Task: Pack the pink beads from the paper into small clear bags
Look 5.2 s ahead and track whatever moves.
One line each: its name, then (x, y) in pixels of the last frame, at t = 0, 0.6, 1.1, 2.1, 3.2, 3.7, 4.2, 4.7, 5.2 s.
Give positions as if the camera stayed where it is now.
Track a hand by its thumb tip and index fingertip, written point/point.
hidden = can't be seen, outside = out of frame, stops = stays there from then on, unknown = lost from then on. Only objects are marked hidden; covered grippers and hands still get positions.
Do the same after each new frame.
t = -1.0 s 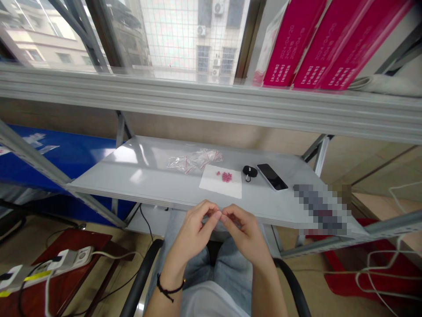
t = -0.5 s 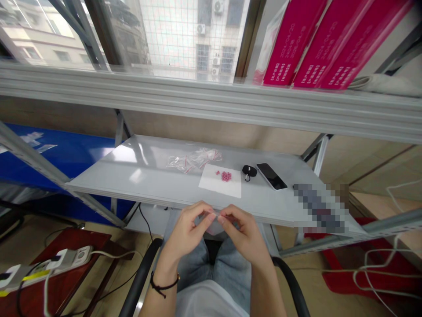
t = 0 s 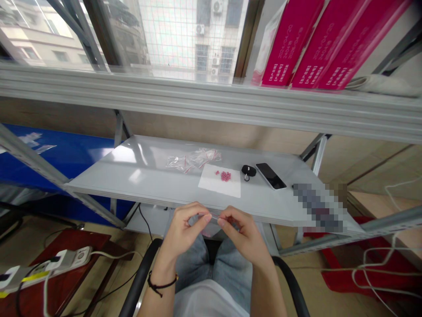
small clear zip bag: (213, 227) (216, 227) (215, 229) (162, 186) (146, 175) stops
small clear zip bag: hidden hidden hidden hidden (177, 160) (175, 160) (176, 161) (197, 175) (212, 209)
left hand: (211, 216)/(212, 222) (213, 218)/(212, 223) (217, 219)/(214, 229) (156, 177)/(157, 177) (188, 170)/(188, 170) (185, 168)/(184, 168) (179, 164)/(179, 166) (190, 182)/(192, 184) (208, 229)/(213, 234)
right hand: (220, 219)/(221, 227) (226, 221)/(229, 229) (220, 222)/(221, 231) (250, 215)/(251, 224) (252, 213)/(249, 218) (253, 209)/(252, 215) (268, 231)/(242, 235) (222, 196)/(219, 193) (214, 225)/(211, 224)

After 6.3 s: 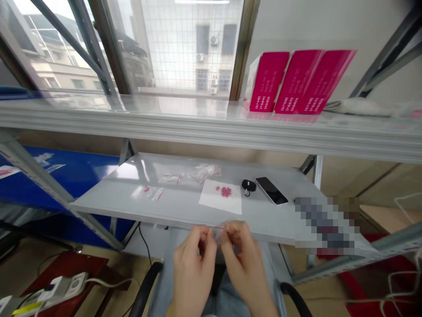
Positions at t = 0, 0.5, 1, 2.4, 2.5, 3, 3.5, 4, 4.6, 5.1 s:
small clear zip bag: (216, 234) (218, 231) (211, 247) (194, 247) (199, 236) (208, 244) (204, 246) (204, 248) (205, 240) (198, 229)
left hand: (210, 233)/(213, 240) (215, 243)/(219, 245) (207, 257)/(213, 223) (203, 250)/(199, 231) (206, 240)/(206, 221) (213, 247)/(217, 229) (214, 245)/(214, 230) (213, 250)/(218, 239) (213, 243)/(215, 229) (208, 234)/(202, 216)
right hand: (223, 234)/(222, 237) (221, 235)/(212, 243) (212, 249)/(208, 265) (198, 249)/(193, 265) (204, 242)/(201, 258) (214, 245)/(206, 253) (219, 251)/(203, 244) (217, 267)/(205, 265) (217, 264)/(200, 246) (243, 196)/(238, 194)

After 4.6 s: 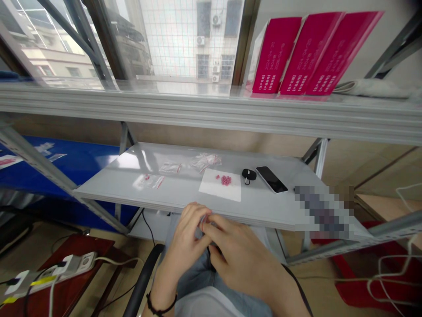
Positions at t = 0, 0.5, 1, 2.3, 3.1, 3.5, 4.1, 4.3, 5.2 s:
small clear zip bag: (203, 225) (197, 216) (192, 188) (208, 172) stops
pinch of pink beads: hidden hidden hidden hidden (219, 175) (220, 175) (220, 172) (221, 161) (213, 163)
left hand: (211, 228)/(213, 216) (207, 220)/(201, 203) (203, 193)/(198, 177) (216, 175)/(214, 167) (214, 177)/(213, 169) (215, 178)/(214, 170) stops
right hand: (215, 247)/(198, 231) (242, 185)/(237, 183) (226, 175)/(225, 178) (223, 169)/(220, 171) (221, 177)/(218, 180) (222, 177)/(219, 181) (221, 174)/(220, 176) (221, 166)/(219, 167) (211, 167)/(212, 168)

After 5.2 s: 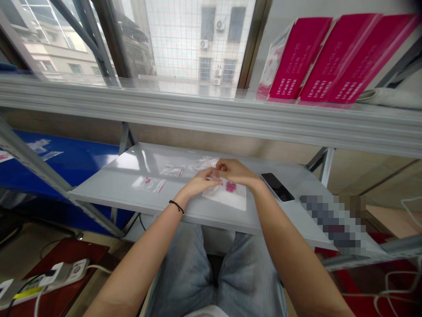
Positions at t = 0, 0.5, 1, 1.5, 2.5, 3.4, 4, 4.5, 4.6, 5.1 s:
small clear zip bag: (214, 179) (211, 180) (210, 180) (209, 181) (214, 181) (227, 210) (225, 230) (225, 232) (223, 233) (219, 231)
pinch of pink beads: (219, 168) hidden hidden hidden hidden hidden hidden hidden hidden (212, 245)
left hand: (223, 182)/(222, 174) (219, 182)/(219, 173) (216, 182)/(216, 173) (216, 182)/(216, 173) (221, 183)/(220, 174) (240, 210)/(237, 204) (231, 234)/(219, 203) (215, 215)/(218, 220) (214, 215)/(216, 220) (209, 212)/(210, 216)
right hand: (217, 172)/(217, 173) (222, 169)/(217, 172) (227, 182)/(220, 184) (226, 182)/(222, 184) (223, 171)/(219, 166) (225, 214)/(227, 208) (232, 226)/(232, 227) (238, 223)/(237, 219) (235, 225)/(235, 214) (223, 234)/(220, 229)

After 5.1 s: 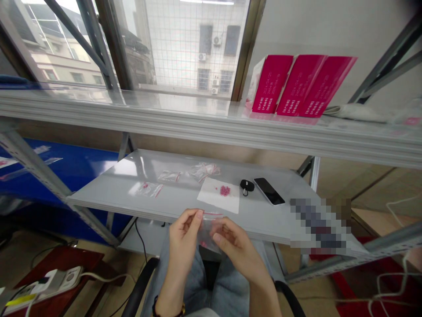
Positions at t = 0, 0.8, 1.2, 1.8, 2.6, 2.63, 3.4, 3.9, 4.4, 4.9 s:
small clear zip bag: (210, 231) (213, 235) (216, 237) (216, 235) (216, 238) (216, 238) (217, 242) (210, 243) (204, 245) (204, 227)
pinch of pink beads: (204, 244) (209, 247) hidden hidden hidden hidden hidden hidden (193, 254) hidden
left hand: (201, 214)/(203, 217) (211, 222)/(211, 227) (215, 223)/(215, 229) (213, 224)/(214, 228) (214, 228)/(217, 232) (214, 228)/(217, 233) (214, 227)/(221, 238) (210, 229)/(212, 238) (199, 225)/(203, 224) (205, 236)/(202, 207)
right hand: (214, 233)/(211, 230) (215, 225)/(215, 229) (220, 226)/(219, 231) (221, 225)/(220, 231) (222, 229)/(219, 235) (221, 229)/(219, 236) (224, 230)/(222, 237) (215, 236)/(215, 248) (211, 232)/(213, 245) (208, 226)/(201, 223)

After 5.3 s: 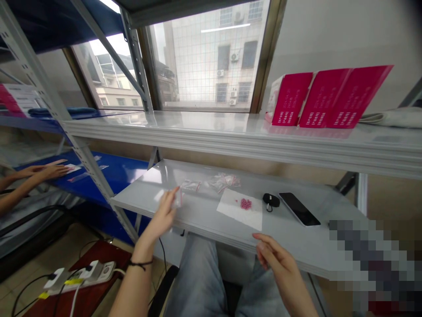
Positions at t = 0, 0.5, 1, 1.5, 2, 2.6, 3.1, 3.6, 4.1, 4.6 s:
small clear zip bag: (191, 186) (191, 186) (200, 186) (200, 185) (200, 183) (198, 176) (215, 211) (220, 223) (223, 221) (231, 224)
left hand: (174, 210)/(181, 188) (174, 197)/(184, 184) (193, 192)/(199, 181) (200, 193)/(200, 183) (203, 192)/(201, 183) (203, 179)/(200, 173) (226, 218)/(221, 196) (231, 238)/(225, 210) (233, 231)/(228, 208) (240, 236)/(234, 211)
right hand: (259, 243)/(251, 236) (277, 245)/(270, 240) (287, 252)/(278, 248) (300, 261)/(290, 251) (324, 273)/(315, 262) (260, 204)/(255, 201) (250, 201)/(251, 203) stops

